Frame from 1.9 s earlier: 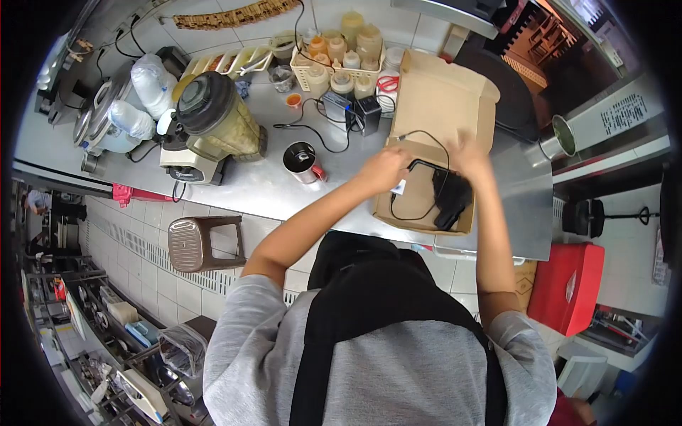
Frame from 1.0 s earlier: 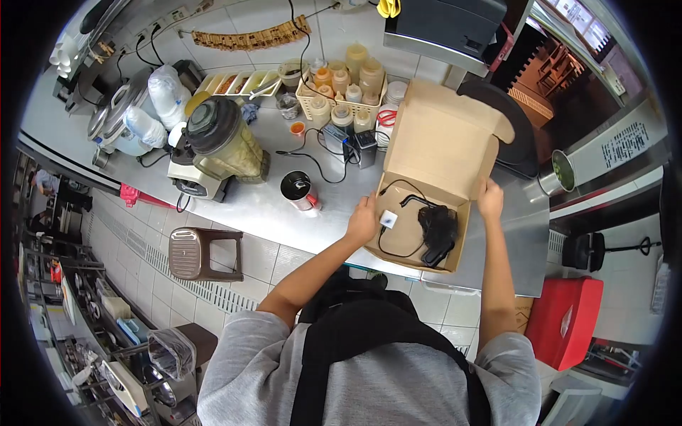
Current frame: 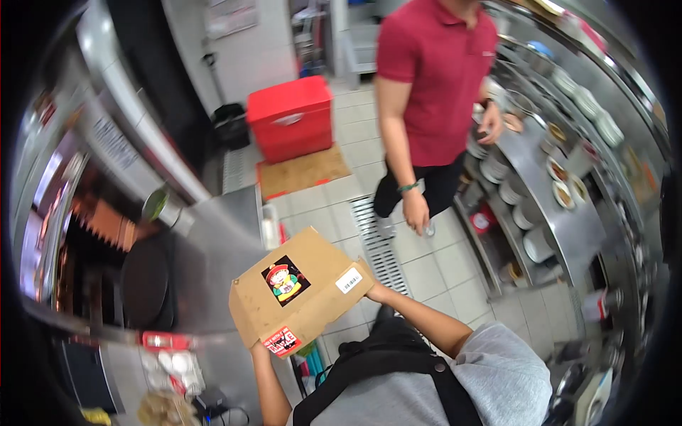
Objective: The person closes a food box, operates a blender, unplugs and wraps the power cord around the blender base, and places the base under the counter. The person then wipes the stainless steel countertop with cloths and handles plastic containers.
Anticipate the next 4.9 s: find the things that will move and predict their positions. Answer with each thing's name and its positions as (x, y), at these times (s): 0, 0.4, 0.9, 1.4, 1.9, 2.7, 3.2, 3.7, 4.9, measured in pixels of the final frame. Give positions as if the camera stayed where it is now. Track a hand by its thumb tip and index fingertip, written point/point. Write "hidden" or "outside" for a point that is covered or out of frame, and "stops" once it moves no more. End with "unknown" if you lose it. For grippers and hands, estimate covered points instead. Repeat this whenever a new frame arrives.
brown cardboard box with stickers: (300, 292) (412, 249) (423, 128) (541, 59) (609, 49) (619, 74) hidden hidden hidden
left hand: (263, 318)/(259, 313) (345, 269)/(349, 264) (351, 129)/(364, 133) (503, 38)/(515, 52) (533, 91)/(546, 95) (553, 91)/(550, 98) (603, 196)/(600, 193) (622, 370)/(615, 376) unknown
right hand: (352, 289)/(346, 277) (457, 277)/(455, 266) (438, 179)/(463, 166) (555, 93)/(554, 80) (625, 71)/(621, 53) (578, 116)/(583, 120) (569, 191)/(566, 200) (561, 403)/(563, 405) unknown

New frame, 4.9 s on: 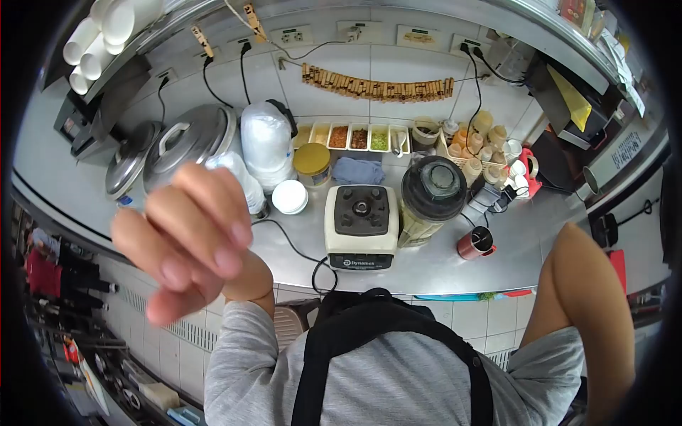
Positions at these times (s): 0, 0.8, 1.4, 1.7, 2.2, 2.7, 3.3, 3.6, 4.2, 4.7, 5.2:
clear blender jar: (423, 216) (425, 218) (438, 226) (440, 226) (411, 176) (363, 174) (359, 180) (353, 184) (360, 188) stops
black blender lid: (435, 185) (435, 189) (461, 196) (471, 195) (448, 112) (372, 110) (379, 127) (377, 125) (369, 131) stops
black blender power cord: (290, 243) (290, 243) (290, 243) (290, 243) (290, 243) (290, 243) (290, 243) (290, 243) (280, 248) (252, 232) (308, 182)
left hand: (173, 347)/(180, 288) (78, 284)/(63, 265) (321, 182)/(313, 150) (418, 182)/(428, 165) (366, 91)/(410, 93) (306, 100)/(344, 99) (310, 129)/(335, 124) (255, 209)/(255, 211) (215, 257)/(210, 263) (142, 183)/(157, 189) (302, 85)/(311, 96)

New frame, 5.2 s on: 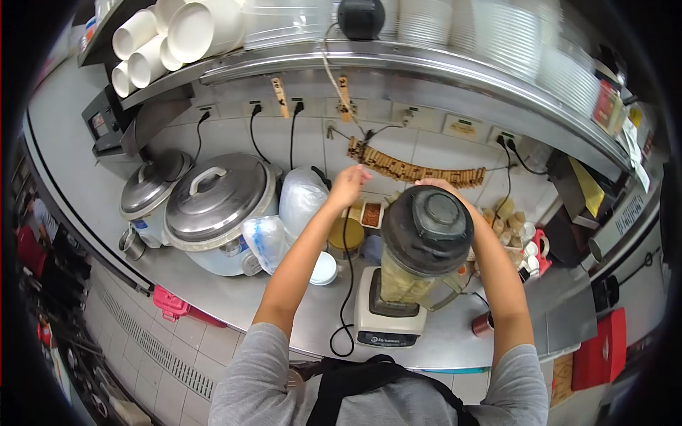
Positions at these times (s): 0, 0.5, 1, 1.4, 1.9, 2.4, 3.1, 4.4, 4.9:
black blender power cord: (348, 261) (343, 224) (341, 218) (350, 235) (354, 186) stops
left hand: (361, 167)/(367, 179) (342, 112)/(339, 121) (346, 114)/(340, 118) (351, 115)/(344, 113) (448, 212)/(434, 192) (477, 218)/(447, 196) (421, 188)/(421, 177) (475, 214)/(438, 187) (472, 213)/(435, 189)
right hand: (421, 182)/(414, 188) (415, 189)/(411, 194) (458, 247)/(451, 243) (468, 283)/(462, 284) (406, 336)/(422, 318) (431, 320)/(446, 304) (396, 242)/(419, 182) (399, 347)/(420, 324) (403, 339)/(421, 323)

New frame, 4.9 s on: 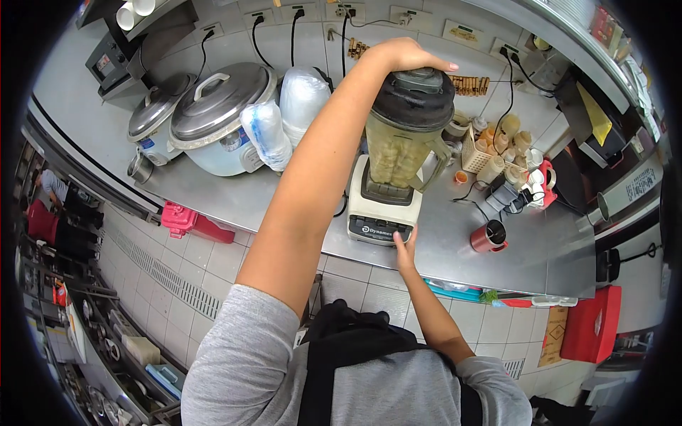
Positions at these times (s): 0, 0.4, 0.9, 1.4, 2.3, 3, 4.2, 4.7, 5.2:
black blender lid: (415, 96) (415, 96) (415, 96) (415, 96) (415, 96) (415, 96) (415, 96) (411, 92) (418, 80)
left hand: (453, 75)/(421, 64) (454, 76)/(424, 62) (453, 79)/(421, 63) (454, 74)/(425, 66) (454, 69)/(421, 64) (454, 66)/(424, 66) (446, 74)/(426, 68) (436, 118)/(418, 53) (438, 106)/(427, 34)
right hand: (396, 232)/(416, 221) (398, 228)/(415, 220) (398, 229)/(415, 221) (399, 229)/(414, 221) (400, 229)/(414, 221) (400, 229)/(414, 222) (453, 172)/(454, 166) (448, 138)/(434, 149) (442, 136)/(432, 151)

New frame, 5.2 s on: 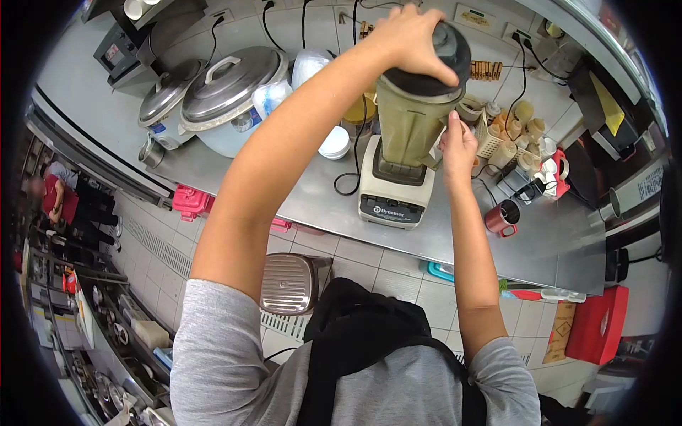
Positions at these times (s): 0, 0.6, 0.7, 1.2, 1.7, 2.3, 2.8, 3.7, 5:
clear blender jar: (411, 127) (411, 127) (411, 127) (411, 127) (411, 127) (411, 127) (411, 127) (431, 130) (543, 266)
black blender lid: (428, 58) (421, 31) (417, 28) (380, 18) (362, 11) (379, 18) (416, 31) (424, 68) (616, 265)
left hand: (449, 81)/(436, 12) (439, 13)/(393, 1) (424, 6)/(384, 5) outside/(380, 7) outside outside/(387, 5) (437, 11)/(396, 3) (459, 81)/(425, 26) (425, 116)/(431, 110)
right hand: (453, 113)/(444, 128) (481, 85)/(477, 95) (481, 72)/(480, 78) (407, 79)/(413, 81) (400, 79)/(401, 87) (418, 80)/(413, 78) (465, 72)/(466, 66) (467, 128)/(451, 142) (586, 323)/(568, 322)

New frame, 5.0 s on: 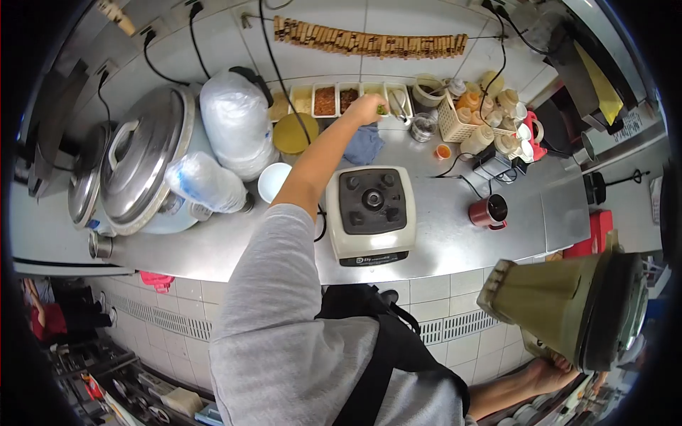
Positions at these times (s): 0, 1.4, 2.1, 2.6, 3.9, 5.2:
clear blender jar: (549, 304) (547, 345) (543, 351) (539, 343) (534, 244) (535, 229)
black blender lid: (616, 311) (599, 349) (593, 351) (589, 348) (578, 238) (569, 214)
left hand: (382, 119)/(387, 110) (393, 153)/(395, 144) (418, 168)/(410, 166) (436, 210)/(432, 194) (255, 338)/(250, 331) (303, 322)/(302, 320)
right hand: (585, 361)/(570, 366) (569, 386)/(556, 390) (556, 396)/(555, 388) (561, 383)/(550, 388) (567, 270)/(563, 267) (441, 240)/(441, 230)

